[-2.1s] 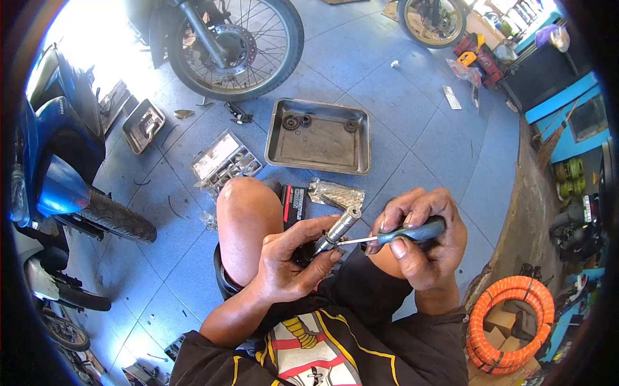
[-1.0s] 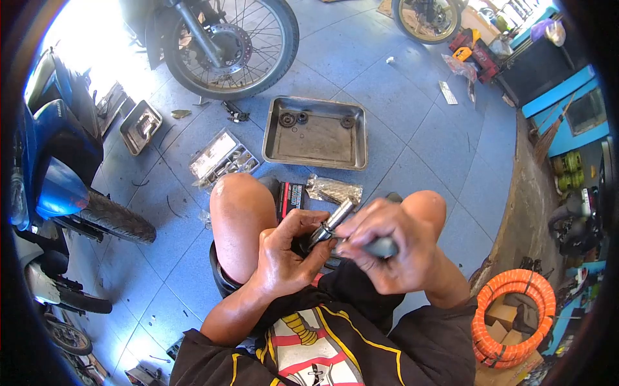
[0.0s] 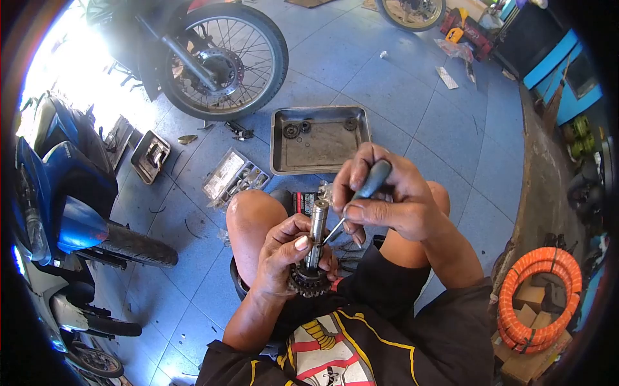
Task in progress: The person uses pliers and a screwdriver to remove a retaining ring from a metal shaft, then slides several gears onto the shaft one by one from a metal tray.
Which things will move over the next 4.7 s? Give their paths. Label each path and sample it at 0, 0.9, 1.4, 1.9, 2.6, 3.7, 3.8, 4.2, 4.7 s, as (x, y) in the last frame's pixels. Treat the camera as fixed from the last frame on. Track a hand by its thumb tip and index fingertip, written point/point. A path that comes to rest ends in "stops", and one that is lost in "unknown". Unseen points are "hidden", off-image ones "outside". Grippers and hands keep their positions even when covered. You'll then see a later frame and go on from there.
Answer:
splined metal shaft with gear: (314, 247) (323, 237) (303, 235) (305, 248) (291, 254) (292, 259) (294, 260) (299, 259) (290, 258)
small screwdriver with dark green handle: (363, 194) (368, 172) (348, 259) (347, 253) (331, 242) (335, 257) (331, 258) (338, 258) (336, 261)
left hand: (300, 242)/(316, 232) (303, 265)/(324, 211) (295, 244)/(298, 213) (283, 293)/(289, 213) (246, 299)/(270, 220) (287, 312)/(277, 238) (286, 306)/(279, 237) (290, 303)/(284, 247) (272, 301)/(271, 242)
right hand: (354, 209)/(357, 185) (367, 173)/(366, 144) (318, 286)/(327, 227) (297, 308)/(328, 225) (283, 293)/(312, 226) (289, 309)/(315, 236) (286, 312)/(314, 238) (291, 306)/(321, 244) (282, 306)/(309, 243)

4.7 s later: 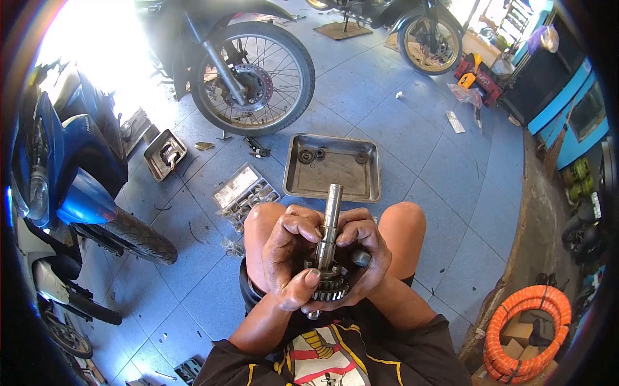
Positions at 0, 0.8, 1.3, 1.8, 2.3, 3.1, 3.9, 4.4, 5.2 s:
splined metal shaft with gear: (326, 250) (321, 246) (317, 230) (337, 254) (349, 239) (348, 242) (347, 242) (347, 248) (346, 252)
small screwdriver with dark green handle: (361, 258) (360, 253) (363, 243) (404, 219) (396, 215) (389, 209) (395, 213) (393, 224) (401, 222)
left hand: (315, 279)/(312, 235) (309, 269)/(308, 228) (304, 227)/(330, 225) (322, 258)/(341, 241) (348, 270)/(342, 230) (334, 269)/(347, 228) (333, 271)/(341, 230) (342, 280)/(340, 238) (349, 293)/(335, 237)
right hand: (306, 298)/(342, 240) (305, 293)/(337, 236) (319, 270)/(337, 213) (436, 197)/(416, 199) (393, 221)/(406, 200) (386, 209)/(387, 200) (385, 216)/(390, 206) (381, 225)/(386, 218) (395, 224)/(398, 211)

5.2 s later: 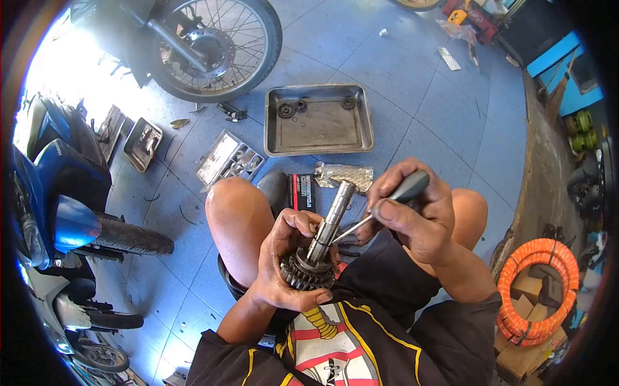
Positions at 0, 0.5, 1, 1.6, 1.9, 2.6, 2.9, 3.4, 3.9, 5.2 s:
splined metal shaft with gear: (321, 243) (326, 247) (328, 246) (323, 245) (318, 229) (317, 231) (321, 237) (320, 237) (325, 245) (330, 242)
small screwdriver with dark green handle: (392, 202) (375, 201) (376, 200) (381, 213) (393, 202) (381, 192) (376, 191) (370, 188) (378, 205) (368, 222)
left hand: (328, 296)/(306, 224) (342, 289)/(318, 236) (347, 286)/(322, 234) (336, 298)/(312, 233) (298, 284)/(316, 211) (332, 282)/(311, 213) (328, 288)/(314, 223) (307, 288)/(317, 218) (333, 298)/(318, 231) (345, 268)/(314, 233)
right hand: (382, 205)/(385, 185) (360, 210)/(366, 197) (361, 209)/(369, 197) (364, 229)/(369, 209) (378, 210)/(387, 188) (368, 202)/(375, 178) (362, 197)/(364, 182) (357, 193)/(360, 184) (361, 218)/(369, 191) (350, 228)/(360, 203)

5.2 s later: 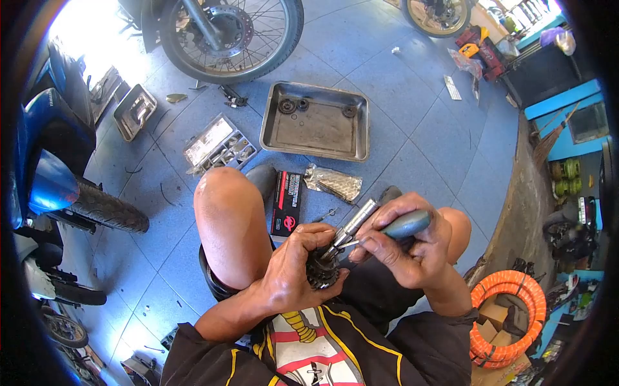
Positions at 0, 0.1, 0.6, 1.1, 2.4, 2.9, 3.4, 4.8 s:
splined metal shaft with gear: (337, 246) (332, 242) (333, 240) (329, 241) (331, 248) (334, 251) (317, 241) (288, 237)
small screwdriver with dark green handle: (389, 232) (377, 251) (400, 211) (389, 205) (387, 219) (383, 212) (415, 229) (344, 252)
left hand: (344, 274)/(326, 235) (341, 270)/(326, 230) (342, 290)/(324, 223) (330, 295)/(333, 220) (343, 301)/(336, 231) (348, 300)/(336, 234) (328, 307)/(333, 232) (243, 249)/(266, 229)
right hand: (370, 235)/(383, 213) (352, 248)/(364, 235) (390, 217)/(394, 200) (373, 211)/(384, 190) (368, 232)/(376, 207) (371, 224)/(372, 210) (401, 231)/(410, 217) (286, 296)/(309, 236)

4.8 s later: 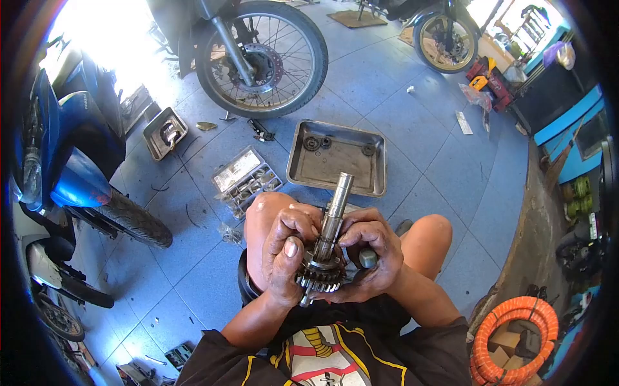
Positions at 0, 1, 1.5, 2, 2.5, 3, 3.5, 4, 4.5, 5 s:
splined metal shaft with gear: (326, 241) (308, 236) (308, 240) (349, 256) (304, 246) (300, 203) (280, 203) (279, 207) (291, 205) (328, 228)
small screwdriver with dark green handle: (368, 258) (351, 257) (377, 232) (387, 237) (346, 230) stops
toothed steel gear: (368, 150) (368, 150) (368, 150) (368, 150) (368, 150) (368, 150) (369, 148) (367, 149) (368, 148) (429, 146)
left hand: (295, 245)/(309, 235) (283, 240)/(291, 232) (302, 261)/(286, 230) (362, 287)/(322, 209) (299, 239)/(312, 245) (295, 198)/(308, 209) (277, 197)/(286, 211) (277, 200)/(285, 215) (287, 198)/(297, 208) (335, 248)/(341, 229)
right hand: (317, 295)/(343, 240) (295, 279)/(324, 233) (342, 278)/(341, 221) (354, 271)/(352, 235) (343, 231)/(347, 229) (357, 178)/(362, 180) (361, 152)/(369, 148) (361, 154)/(369, 148) (371, 145)/(369, 147) (452, 149)/(422, 140)

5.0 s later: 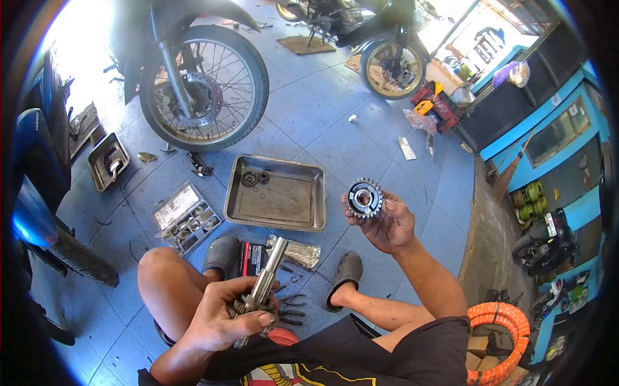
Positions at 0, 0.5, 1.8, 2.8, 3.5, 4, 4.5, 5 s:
splined metal shaft with gear: (259, 292) (311, 319) (302, 304) (300, 310) (297, 318) (303, 297) (299, 297) (290, 296)
toothed steel gear: (364, 198) (381, 258) (345, 265) (314, 301) (303, 311) (305, 290) (301, 292) (293, 288)
left hand: (267, 315)/(274, 289) (322, 362)/(318, 319) (307, 330)/(304, 285) (312, 330)/(291, 271) (315, 341)/(296, 285) (322, 327)/(302, 273) (316, 324)/(299, 273) (309, 323)/(286, 269)
right hand: (388, 201)/(357, 191) (410, 273)/(374, 244) (362, 285)/(360, 269) (342, 324)/(341, 299) (325, 329)/(321, 311) (328, 302)/(321, 287) (325, 301)/(319, 286) (340, 281)/(337, 270)

